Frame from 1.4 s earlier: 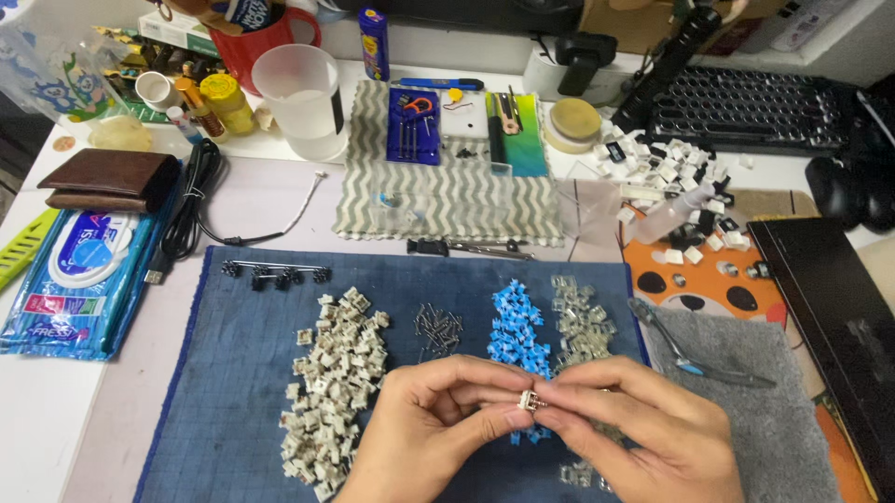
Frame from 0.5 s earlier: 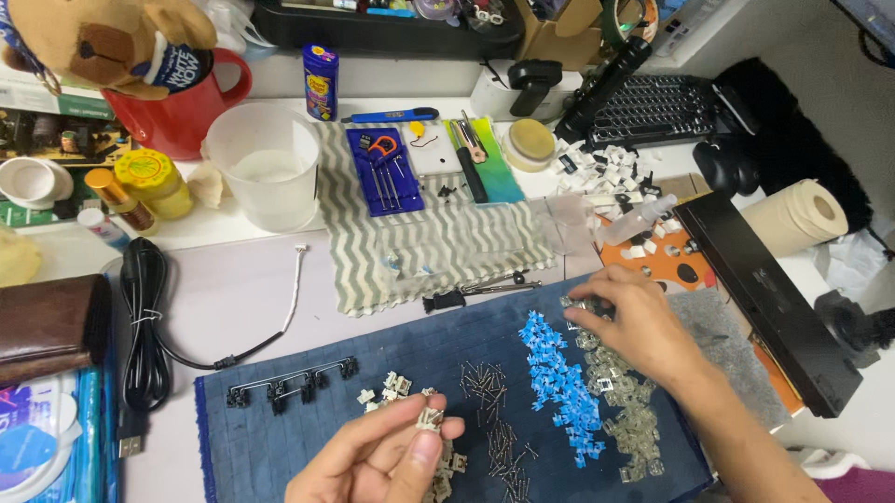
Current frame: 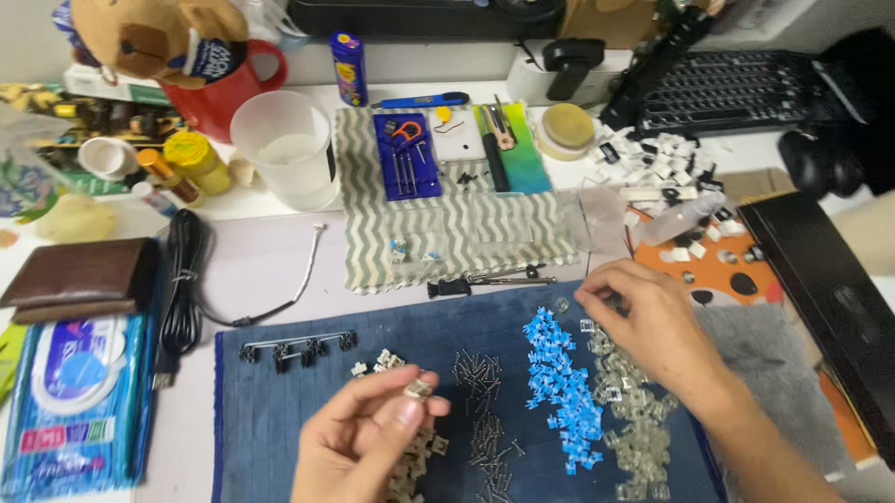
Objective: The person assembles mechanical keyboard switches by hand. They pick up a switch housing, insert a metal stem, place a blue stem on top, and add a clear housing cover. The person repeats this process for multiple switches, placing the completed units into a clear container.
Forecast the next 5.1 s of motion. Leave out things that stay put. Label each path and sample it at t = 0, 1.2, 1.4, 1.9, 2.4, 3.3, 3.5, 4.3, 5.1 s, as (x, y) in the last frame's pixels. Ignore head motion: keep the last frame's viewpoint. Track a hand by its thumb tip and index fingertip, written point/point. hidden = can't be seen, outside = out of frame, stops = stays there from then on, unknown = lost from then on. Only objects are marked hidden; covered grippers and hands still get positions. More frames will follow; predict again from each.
white switch bottom housing: (418, 390) (541, 444) (539, 422) hidden hidden (592, 451) (595, 456) hidden hidden
clear switch top cover: hidden hidden hidden hidden hidden (591, 431) (595, 437) (604, 446) (595, 438)
blue switch stem: hidden hidden hidden hidden (576, 397) (651, 390) (646, 408) (644, 454) (648, 455)
left hand: (419, 414)/(419, 375) (538, 459)/(539, 434) (532, 435)/(539, 406) (541, 407)/(551, 383) (601, 446)/(609, 420) (585, 447)/(606, 422) (589, 452)/(607, 426) (600, 462)/(612, 430) (592, 456)/(607, 423)
right hand: (582, 297)/(583, 300) (561, 323)/(562, 316) (557, 330)/(543, 312) (574, 344)/(567, 346) (591, 407)/(566, 390) (663, 392)/(651, 380) (657, 414)/(645, 397) (654, 447)/(650, 439) (659, 458)/(659, 449)

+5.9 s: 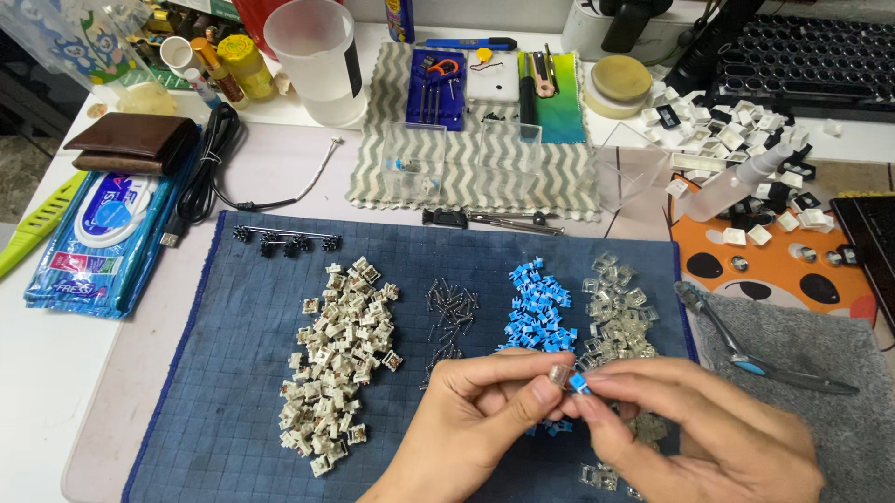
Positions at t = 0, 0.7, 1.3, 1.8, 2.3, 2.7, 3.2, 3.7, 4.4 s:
clear switch top cover: (558, 374) (566, 384) (573, 400) (548, 368) (538, 365) (539, 370) (533, 373) (543, 382) (547, 398)
blue switch stem: (578, 383) (573, 384) (578, 402) (545, 364) (536, 363) (534, 367) (529, 371) (536, 382) (538, 398)
left hand: (554, 391)/(569, 365) (562, 398)/(576, 370) (567, 413)/(587, 389) (544, 382)/(562, 359) (538, 383)/(548, 359) (541, 389)/(552, 366) (535, 380)/(544, 359) (542, 392)/(550, 370) (540, 417)/(552, 382)
right hand: (583, 388)/(593, 376) (592, 395)/(584, 385) (583, 419)/(591, 399) (574, 407)/(603, 372) (550, 385)/(552, 382) (547, 385)/(570, 383) (564, 403)/(588, 373) (565, 409)/(581, 377) (562, 407)/(572, 384)

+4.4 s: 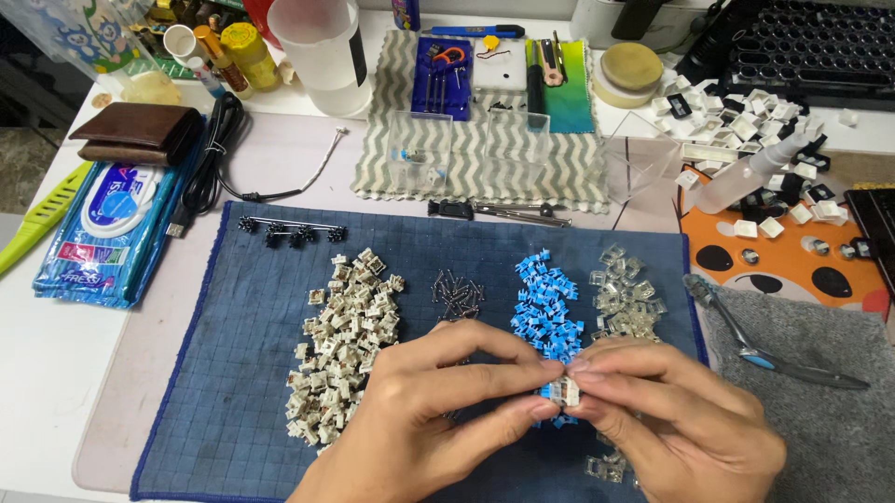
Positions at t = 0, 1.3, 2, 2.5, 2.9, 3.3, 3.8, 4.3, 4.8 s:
white switch bottom housing: (568, 391) (570, 422) (561, 390) (507, 294) (471, 228) (439, 171) stops
clear switch top cover: (555, 391) (560, 421) (554, 386) (503, 289) (469, 223) (439, 165) stops
blue switch stem: (545, 391) (553, 421) (547, 385) (500, 286) (467, 219) (439, 161) stops
left hand: (549, 411)/(562, 376) (556, 440)/(570, 402) (557, 408)/(566, 379) (548, 384)/(562, 367) (398, 276)/(409, 267) (323, 254)/(323, 269) (388, 282)/(382, 283) (367, 278)/(369, 272) (493, 328)/(519, 286)
right hand: (571, 401)/(581, 377) (584, 449)/(583, 408) (574, 401)/(578, 377) (550, 384)/(534, 367) (454, 157)/(445, 138) (484, 143)/(470, 128) (589, 285)/(582, 271) (558, 262)/(538, 246) (515, 318)/(507, 308)

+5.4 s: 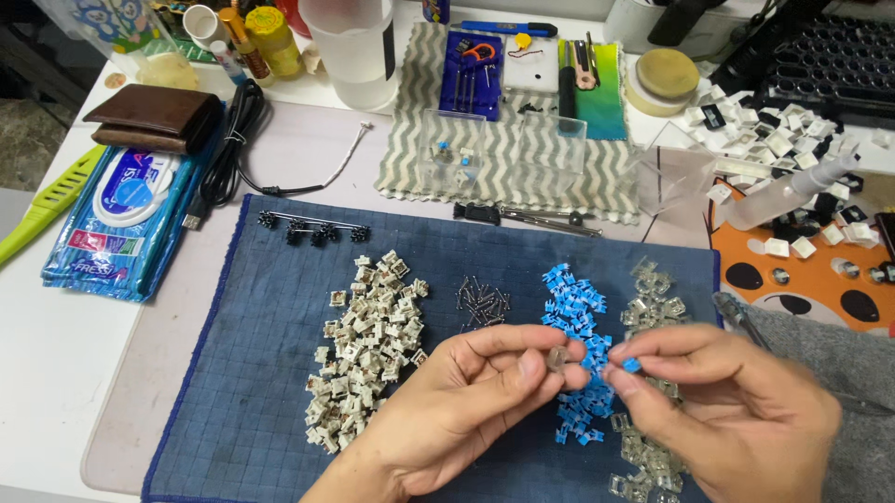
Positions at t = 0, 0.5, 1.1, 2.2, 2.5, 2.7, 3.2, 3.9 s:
clear switch top cover: (557, 359) (560, 370) (578, 383) (586, 385) (581, 381) (587, 391) (587, 406) (496, 425)
blue switch stem: (631, 365) (625, 384) (604, 387) (594, 388) (595, 385) (594, 391) (589, 406) (498, 427)
left hand: (534, 368)/(562, 342) (544, 374)/(568, 357) (564, 380)/(588, 370) (582, 407)/(601, 379) (580, 408)/(592, 376) (586, 412)/(597, 374) (587, 416)/(604, 387) (494, 443)/(503, 418)
right hand: (615, 379)/(645, 379) (611, 392)/(639, 372) (610, 407)/(620, 383) (614, 386)/(604, 382) (609, 384)/(608, 381) (609, 386)/(609, 392) (600, 413)/(603, 424) (513, 295)/(497, 278)

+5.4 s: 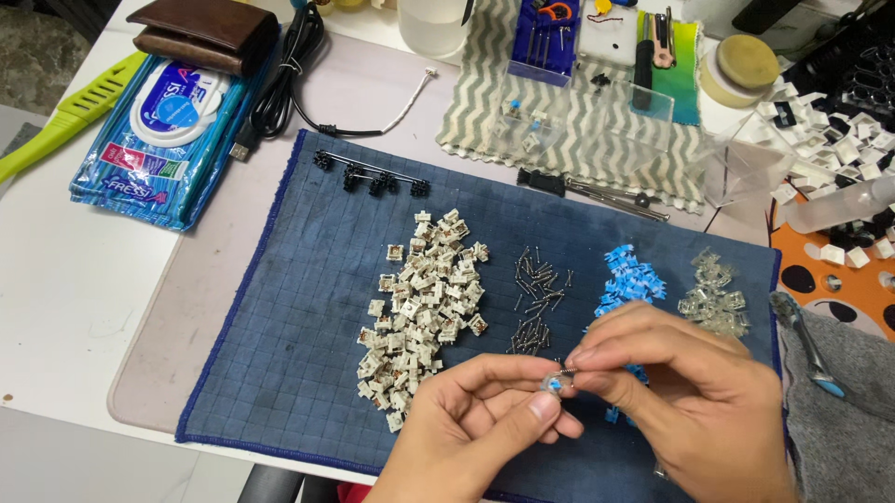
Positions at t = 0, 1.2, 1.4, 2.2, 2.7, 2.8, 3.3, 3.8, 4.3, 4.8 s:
clear switch top cover: (555, 383) (587, 445) (580, 437) (528, 387) (535, 402) (531, 402) (535, 403) (542, 401) (542, 425) (554, 429)
blue switch stem: (554, 384) (591, 445) (582, 439) (521, 389) (525, 402) (522, 403) (524, 404) (530, 404) (532, 427) (548, 429)
small metal spring: (568, 373) (605, 451) (597, 444) (546, 387) (547, 397) (545, 398) (547, 397) hidden hidden hidden
white switch bottom housing: hidden hidden hidden (571, 386) (566, 393) (566, 392) (561, 392) (556, 399) (556, 425) (567, 432)
left hand: (550, 407)/(559, 376) (582, 472)/(591, 438) (573, 456)/(584, 426) (536, 412)/(528, 371) (543, 425)/(536, 384) (538, 421)/(531, 385) (543, 423)/(535, 386) (539, 426)/(534, 399) (537, 444)/(541, 411) (529, 435)/(558, 418)
right hand: (579, 375)/(580, 363) (536, 291)/(524, 281) (491, 306)/(474, 282) (581, 403)/(571, 372) (574, 412)/(568, 379) (573, 409)/(570, 379) (569, 413)/(563, 378) (559, 412)/(562, 379) (568, 440)/(571, 411) (572, 455)/(573, 419)

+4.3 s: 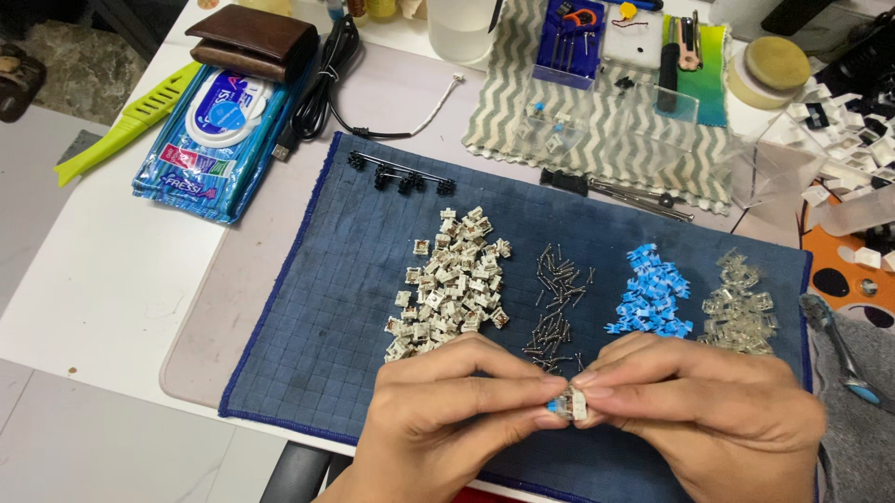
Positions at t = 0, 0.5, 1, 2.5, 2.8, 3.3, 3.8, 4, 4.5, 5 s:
clear switch top cover: (564, 405) (575, 409) (577, 427) hidden hidden hidden hidden hidden hidden hidden
blue switch stem: (554, 407) (570, 409) (570, 428) (537, 401) hidden hidden hidden hidden hidden hidden
white switch bottom housing: (578, 405) (588, 412) (590, 427) hidden hidden hidden hidden hidden hidden hidden
left hand: (558, 421)/(563, 390) (551, 412)/(579, 394) (574, 440)/(585, 409) (542, 404)/(552, 375) (519, 343)/(514, 293) (484, 310)/(483, 305) (497, 301)/(503, 295) (510, 286)/(512, 280) (576, 284)/(579, 266) (654, 324)/(653, 307)
right hand: (589, 423)/(592, 394) (593, 438)/(594, 402) (648, 462)/(600, 421) (550, 414)/(554, 363) (605, 205)/(596, 188) (616, 82)/(610, 64) (558, 252)/(556, 248) (569, 252)/(573, 257) (715, 251)/(696, 248) (726, 307)/(703, 292)

